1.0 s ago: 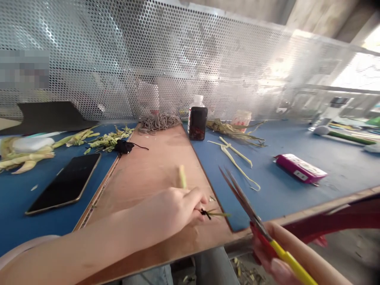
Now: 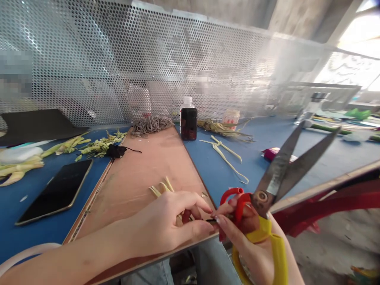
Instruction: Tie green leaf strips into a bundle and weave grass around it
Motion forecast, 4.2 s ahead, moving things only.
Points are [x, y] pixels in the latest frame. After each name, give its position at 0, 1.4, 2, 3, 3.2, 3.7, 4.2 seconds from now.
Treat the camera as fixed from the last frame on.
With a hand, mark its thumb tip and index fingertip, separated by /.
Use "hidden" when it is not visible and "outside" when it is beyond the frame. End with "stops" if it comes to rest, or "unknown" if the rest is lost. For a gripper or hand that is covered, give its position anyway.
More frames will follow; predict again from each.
scissors with red and yellow handles: [261, 199] [257, 203] [257, 207] [256, 214] [253, 214] [250, 213] [249, 212]
bundle of green leaf strips tied with black string: [199, 218] [195, 214] [194, 214] [199, 207] [199, 206] [199, 209] [201, 210]
left hand: [211, 228]/[214, 215] [205, 208]/[200, 212] [197, 214]/[202, 216] [195, 210]/[205, 212] [197, 206]/[200, 210] [198, 204]/[199, 214] [199, 205]/[203, 211]
right hand: [220, 212]/[228, 205] [218, 211]/[223, 202] [215, 217]/[222, 205] [215, 211]/[226, 202] [216, 212]/[223, 206] [217, 213]/[221, 209] [216, 213]/[218, 209]

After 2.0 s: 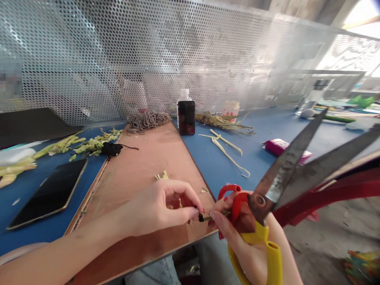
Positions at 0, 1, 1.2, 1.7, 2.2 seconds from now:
scissors with red and yellow handles: [260, 203] [259, 211] [256, 211] [253, 210] [251, 209]
bundle of green leaf strips tied with black string: [193, 212] [197, 205] [198, 205] [198, 207] [200, 209]
left hand: [196, 212]/[201, 214] [194, 209]/[204, 210] [195, 205]/[200, 208] stops

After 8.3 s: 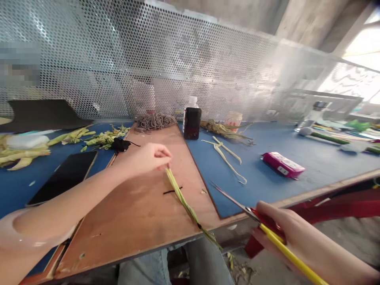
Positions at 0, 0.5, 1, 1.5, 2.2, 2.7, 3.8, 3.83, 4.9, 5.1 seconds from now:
scissors with red and yellow handles: [223, 195] [222, 166] stops
bundle of green leaf strips tied with black string: [187, 206] [186, 208] [182, 175] [182, 158] [180, 155] [172, 156] [173, 158] [173, 158] [167, 155] [166, 155]
left hand: [174, 161]/[172, 162] [171, 183]/[175, 184] [160, 151]/[166, 154] [153, 147]/[154, 148] [170, 154]/[174, 156] [173, 151]/[173, 162] [172, 153]/[171, 159] [173, 154]/[173, 159] [163, 150]/[165, 154] [161, 148]/[162, 151]

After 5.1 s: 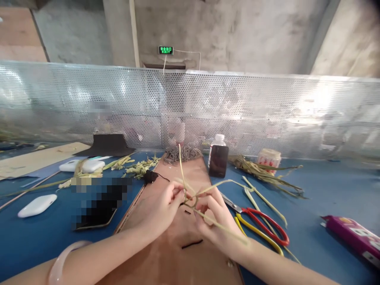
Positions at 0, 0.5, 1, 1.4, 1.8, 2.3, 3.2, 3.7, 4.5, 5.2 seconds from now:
bundle of green leaf strips tied with black string: [191, 199] [190, 202] [188, 203] [190, 206] [191, 207] [190, 209] [193, 203] [194, 203] [189, 193] [190, 195]
left hand: [187, 191]/[188, 194] [185, 189]/[183, 189] [186, 188]/[185, 188] [189, 192]/[188, 193] [190, 193]/[189, 196] [191, 195]/[190, 197] [187, 194]/[186, 182] [188, 194]/[192, 181] [189, 198]/[195, 189] [196, 195]/[197, 184]
right hand: [201, 217]/[199, 215] [201, 216]/[193, 211] [199, 216]/[188, 211] [198, 213]/[192, 214] [200, 214]/[196, 218] [195, 225]/[188, 229] [199, 207]/[188, 190] [198, 203]/[192, 189] [192, 198]/[191, 193] [203, 190]/[199, 189]

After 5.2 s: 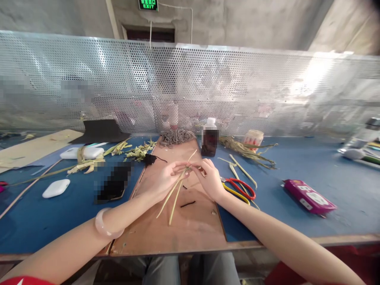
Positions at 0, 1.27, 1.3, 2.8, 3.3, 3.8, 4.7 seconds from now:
left hand: [189, 172]/[189, 164] [182, 169]/[181, 169] [182, 168]/[180, 168] [184, 167]/[183, 168] [180, 167]/[180, 165] [179, 167]/[179, 167] [177, 165]/[178, 165]
right hand: [194, 168]/[191, 168] [187, 176]/[186, 171] [188, 175]/[186, 172] [187, 173]/[193, 172] [191, 178]/[184, 170] [193, 177]/[185, 165] [193, 173]/[185, 162]

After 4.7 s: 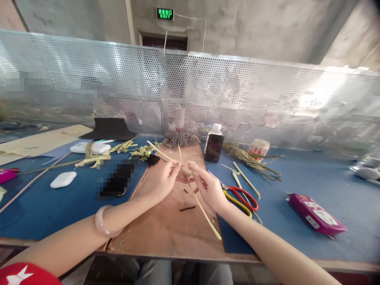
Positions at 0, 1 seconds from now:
left hand: [181, 168]/[181, 168] [183, 172]/[189, 172]
right hand: [196, 177]/[189, 165] [185, 181]/[180, 172]

